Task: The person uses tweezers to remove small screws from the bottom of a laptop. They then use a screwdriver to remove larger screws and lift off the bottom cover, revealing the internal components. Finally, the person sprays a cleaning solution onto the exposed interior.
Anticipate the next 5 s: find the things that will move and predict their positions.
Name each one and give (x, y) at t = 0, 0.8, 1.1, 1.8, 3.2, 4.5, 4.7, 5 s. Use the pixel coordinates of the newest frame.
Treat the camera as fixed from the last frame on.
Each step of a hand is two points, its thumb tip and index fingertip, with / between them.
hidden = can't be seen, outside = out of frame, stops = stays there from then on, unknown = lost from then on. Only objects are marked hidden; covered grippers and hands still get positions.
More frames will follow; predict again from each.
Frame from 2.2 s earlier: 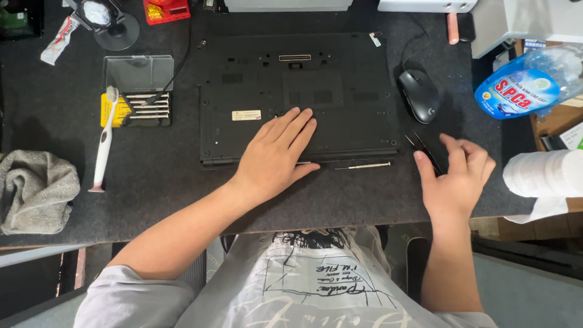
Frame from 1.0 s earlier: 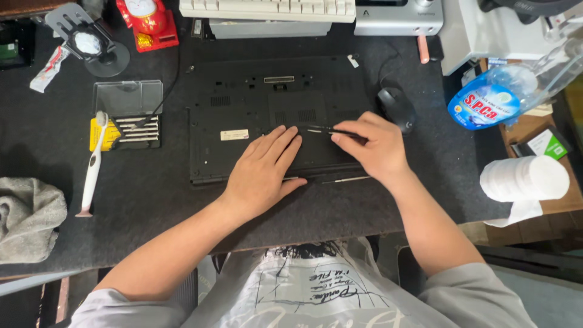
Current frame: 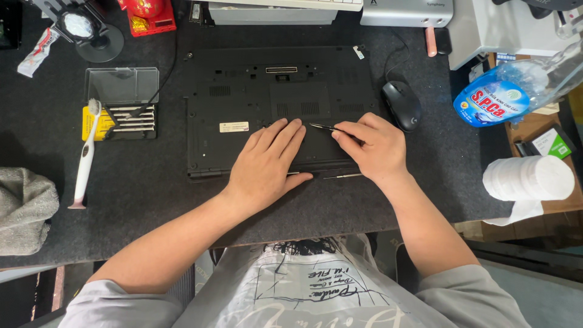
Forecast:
black tweezers: (335, 131) (320, 138) (320, 137) (320, 139) (320, 139) (317, 142) (319, 134) (316, 135)
right hand: (341, 127)/(342, 120) (322, 145)/(329, 154) (323, 145)/(328, 153) (322, 146)/(328, 150) (320, 148)/(328, 145) (319, 151)/(324, 153) (321, 142)/(325, 143) (320, 144)/(326, 142)

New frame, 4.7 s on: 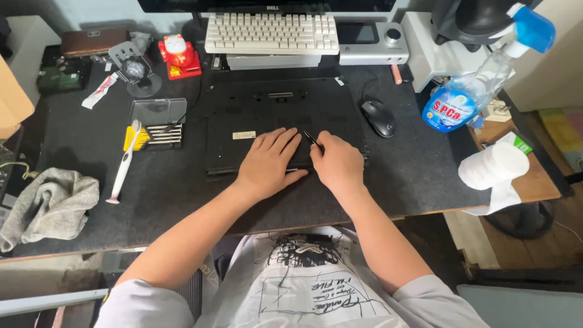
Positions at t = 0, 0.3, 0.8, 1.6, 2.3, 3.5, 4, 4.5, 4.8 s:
black tweezers: (313, 141) (311, 142) (312, 142) (363, 146) (377, 154) (323, 149) stops
left hand: (302, 174)/(298, 138) (303, 175)/(298, 138) (303, 175)/(298, 138) (247, 162)/(211, 143) (261, 187)/(228, 157) (328, 210)/(315, 169) stops
right hand: (315, 147)/(319, 149) (314, 148)/(319, 148) (314, 147)/(319, 149) (362, 153)/(366, 157) (375, 162)/(376, 165) (325, 150)/(328, 148) (323, 152)/(328, 153) stops

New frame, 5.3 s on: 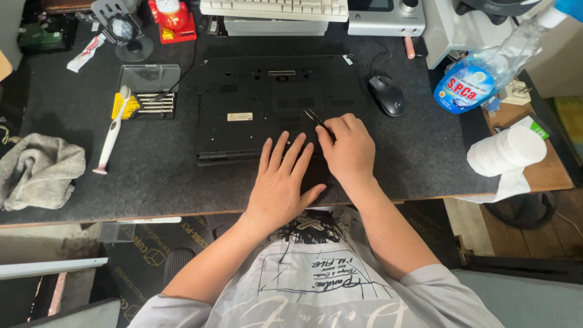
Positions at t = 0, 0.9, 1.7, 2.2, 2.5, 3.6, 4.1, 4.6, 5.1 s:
left hand: (324, 187)/(311, 145) (323, 188)/(312, 149) (323, 188)/(313, 150) (323, 187)/(313, 150) (322, 187)/(312, 150) (317, 165)/(300, 125) (315, 162)/(301, 125) stops

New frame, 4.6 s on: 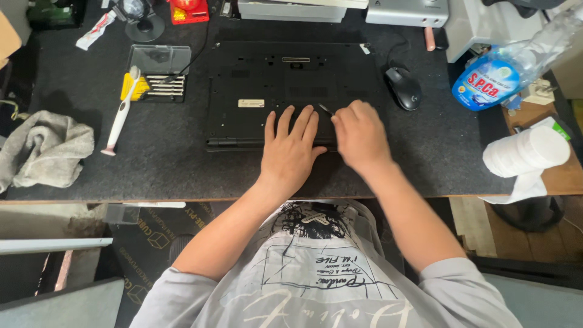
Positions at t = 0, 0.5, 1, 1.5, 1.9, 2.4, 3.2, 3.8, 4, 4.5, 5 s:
black tweezers: (328, 111) (341, 109) (413, 135) (421, 143) stops
small silver precision screwdriver: hidden (354, 153) (354, 153) (350, 165) (390, 133) (396, 98) hidden hidden hidden hidden hidden
left hand: (323, 150)/(314, 114) (324, 150)/(314, 114) (300, 153)/(285, 111) (288, 151)/(278, 109) (298, 168)/(286, 130) stops
right hand: (334, 116)/(340, 121) (343, 113)/(349, 112) (409, 139)/(420, 133) (352, 167)/(359, 164) (393, 137)/(396, 130) (401, 96)/(398, 91) (387, 93)/(386, 93) (390, 89)/(391, 89) (387, 90)/(389, 91) (381, 88)/(396, 90) (382, 95)/(388, 95)

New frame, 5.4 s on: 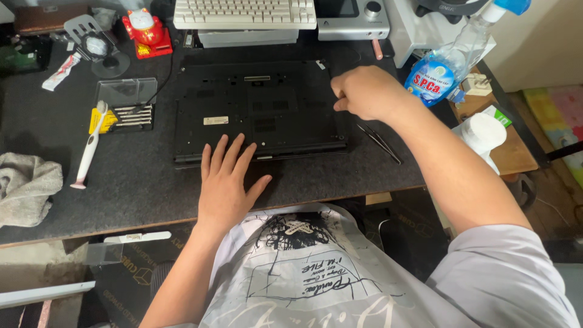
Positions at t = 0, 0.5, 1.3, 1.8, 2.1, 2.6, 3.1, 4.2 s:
right hand: (334, 105)/(349, 104) (338, 104)/(350, 105) (335, 102)/(356, 104) (342, 103)/(349, 103) (332, 96)/(358, 101) (338, 97)/(336, 100) (344, 102)/(332, 98) (334, 103)/(334, 95)

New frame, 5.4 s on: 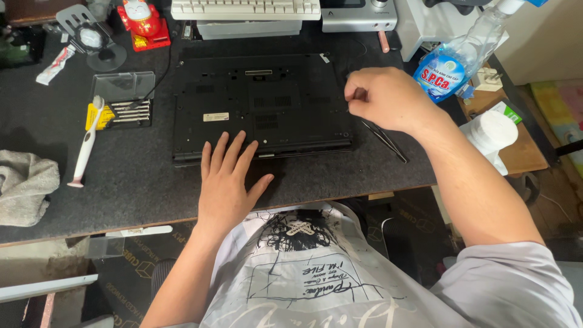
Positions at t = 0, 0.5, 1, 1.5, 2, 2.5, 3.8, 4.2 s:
right hand: (350, 102)/(349, 98) (348, 116)/(347, 116) (345, 121)/(350, 128) (350, 116)/(368, 125) (345, 124)/(357, 123) (346, 123)/(361, 125) (346, 116)/(366, 122) (345, 119)/(377, 126)

